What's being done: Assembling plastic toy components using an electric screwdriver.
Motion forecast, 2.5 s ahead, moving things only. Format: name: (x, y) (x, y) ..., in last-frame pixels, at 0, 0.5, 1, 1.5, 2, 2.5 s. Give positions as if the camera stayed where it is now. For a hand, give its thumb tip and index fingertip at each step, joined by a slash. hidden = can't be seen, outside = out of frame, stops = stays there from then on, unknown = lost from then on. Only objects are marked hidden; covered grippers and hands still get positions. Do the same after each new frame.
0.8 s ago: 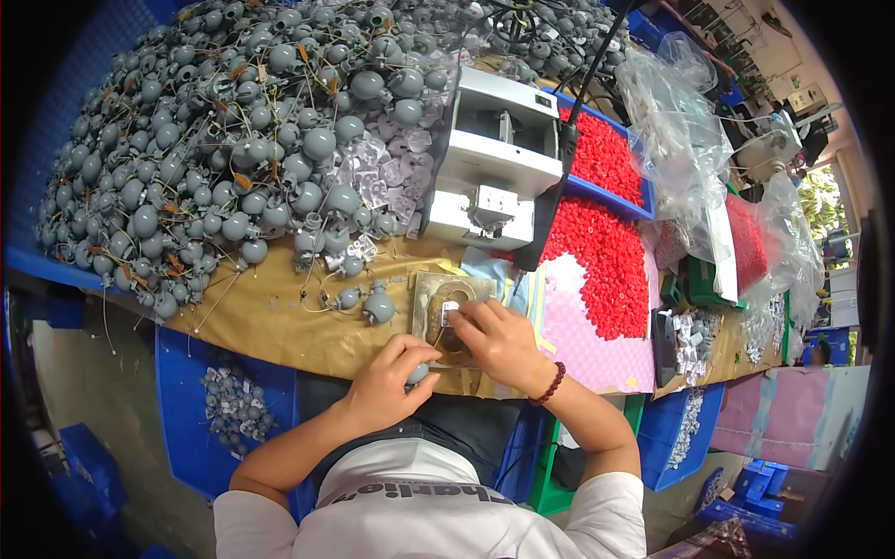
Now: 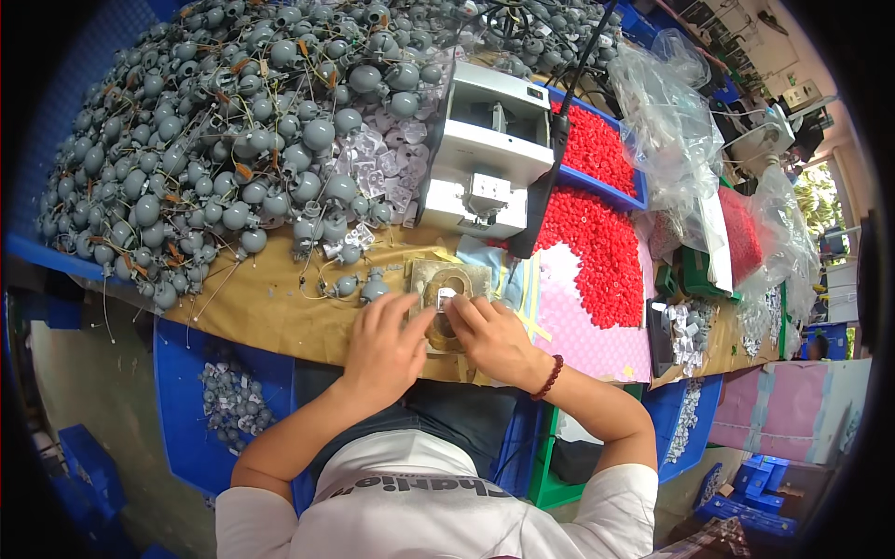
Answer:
gray round plastic toy shell with string: (469, 331) (499, 315) (489, 296) (451, 287) hidden hidden
left hand: (419, 345)/(427, 315) (432, 332)/(449, 304) (432, 330)/(444, 304) (434, 327)/(439, 310) (441, 306)/(447, 283) (440, 308)/(443, 284)
right hand: (463, 336)/(449, 308) (508, 327)/(501, 301) (483, 308)/(484, 286) (451, 303)/(449, 273) (419, 306)/(398, 271) (480, 259)/(478, 230)

